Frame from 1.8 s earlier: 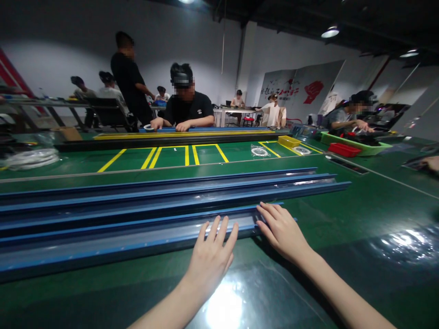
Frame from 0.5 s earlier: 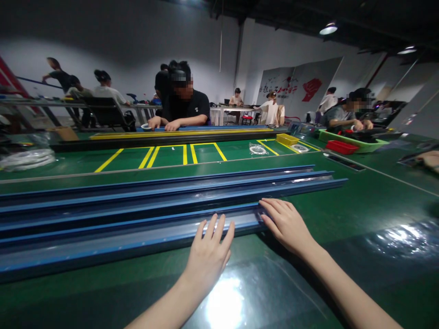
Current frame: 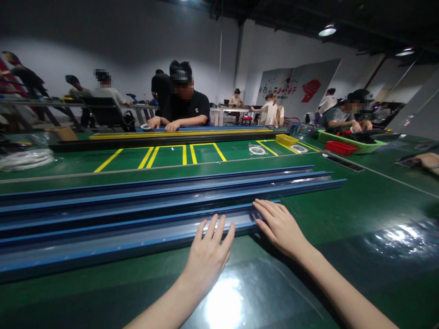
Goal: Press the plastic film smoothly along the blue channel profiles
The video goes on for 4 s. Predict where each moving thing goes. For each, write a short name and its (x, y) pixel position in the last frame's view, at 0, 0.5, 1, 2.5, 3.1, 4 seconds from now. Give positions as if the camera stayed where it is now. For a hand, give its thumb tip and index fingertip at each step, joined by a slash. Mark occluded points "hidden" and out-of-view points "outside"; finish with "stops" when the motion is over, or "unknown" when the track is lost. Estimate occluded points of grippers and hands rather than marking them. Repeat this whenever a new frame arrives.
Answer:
clear plastic film strip: (156, 236) (156, 236) (156, 236) (159, 233) (167, 232) (170, 231)
left hand: (230, 246)/(234, 226) (229, 244)/(233, 225) (228, 244)/(233, 224) (228, 244)/(235, 225) (232, 242)/(235, 226) (243, 236)/(247, 218)
right hand: (257, 220)/(254, 205) (255, 222)/(253, 205) (254, 221)/(255, 204) (284, 198)/(284, 210) (281, 200)/(284, 210) (280, 204)/(285, 209)

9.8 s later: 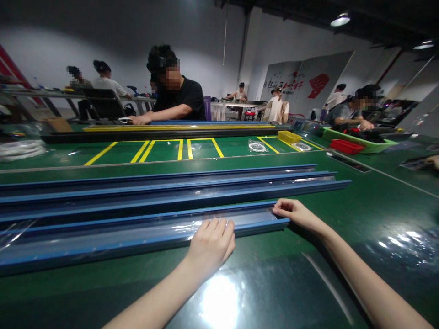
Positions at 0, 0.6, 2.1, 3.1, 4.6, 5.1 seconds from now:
left hand: (230, 234)/(231, 227) (230, 233)/(231, 228) (233, 232)/(228, 231) (232, 235)/(224, 233) stops

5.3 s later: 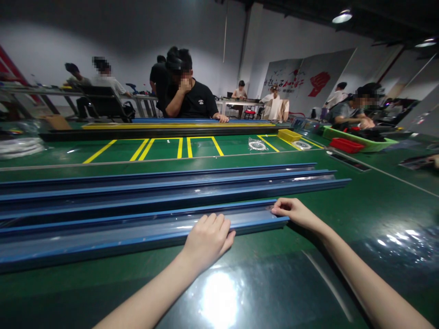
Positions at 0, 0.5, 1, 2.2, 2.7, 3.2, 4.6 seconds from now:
blue channel profile: (144, 233) (144, 233) (144, 233) (144, 233) (144, 233) (144, 233) (100, 238)
clear plastic film strip: (154, 228) (154, 227) (153, 228) (154, 228) (154, 227) (150, 227) (115, 229)
right hand: (272, 211)/(275, 214) (272, 211)/(275, 214) (272, 211)/(275, 213) (274, 211)/(277, 215) (274, 211)/(276, 214) (279, 199)/(286, 207) (232, 208)/(237, 218)

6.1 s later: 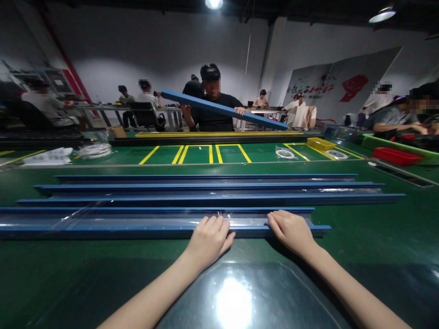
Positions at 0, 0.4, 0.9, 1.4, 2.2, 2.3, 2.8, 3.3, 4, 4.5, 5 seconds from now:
left hand: (232, 233)/(226, 229) (232, 232)/(225, 232) (232, 232)/(223, 232) (222, 235)/(222, 229) (220, 232)/(222, 229) (221, 232)/(221, 230) (221, 231)/(224, 230) (222, 231)/(231, 226) (221, 231)/(230, 227) (224, 235)/(231, 226) (222, 224)/(222, 218)
right hand: (269, 217)/(271, 226) (269, 217)/(272, 227) (269, 216)/(272, 226) (269, 217)/(272, 227) (269, 217)/(272, 227) (269, 217)/(273, 227) (269, 217)/(273, 228) (254, 230)/(257, 230) (252, 232)/(255, 234) (253, 233)/(256, 234) (261, 228)/(265, 232)

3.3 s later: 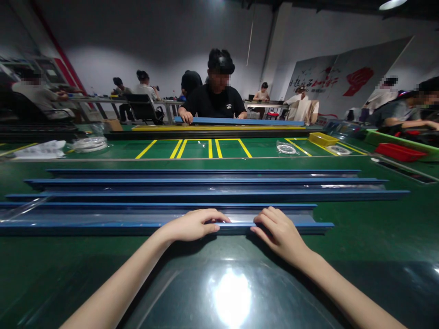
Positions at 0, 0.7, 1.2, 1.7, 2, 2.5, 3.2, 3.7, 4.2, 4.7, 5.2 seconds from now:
blue channel profile: (155, 219) (155, 220) (155, 219) (156, 218) (167, 216) (177, 215) stops
clear plastic film strip: (160, 217) (160, 217) (160, 217) (160, 215) (169, 213) (177, 211) stops
left hand: (221, 227)/(231, 223) (221, 228)/(230, 224) (224, 232)/(231, 223) (221, 221)/(221, 214) (222, 225)/(218, 212) (222, 227)/(215, 211) (222, 226)/(215, 219) (222, 226)/(212, 221) stops
right hand: (255, 227)/(257, 227) (252, 229)/(256, 230) (253, 229)/(257, 231) (261, 224)/(265, 228) (278, 220)/(285, 224) (289, 219)/(294, 220) (270, 224)/(269, 217) stops

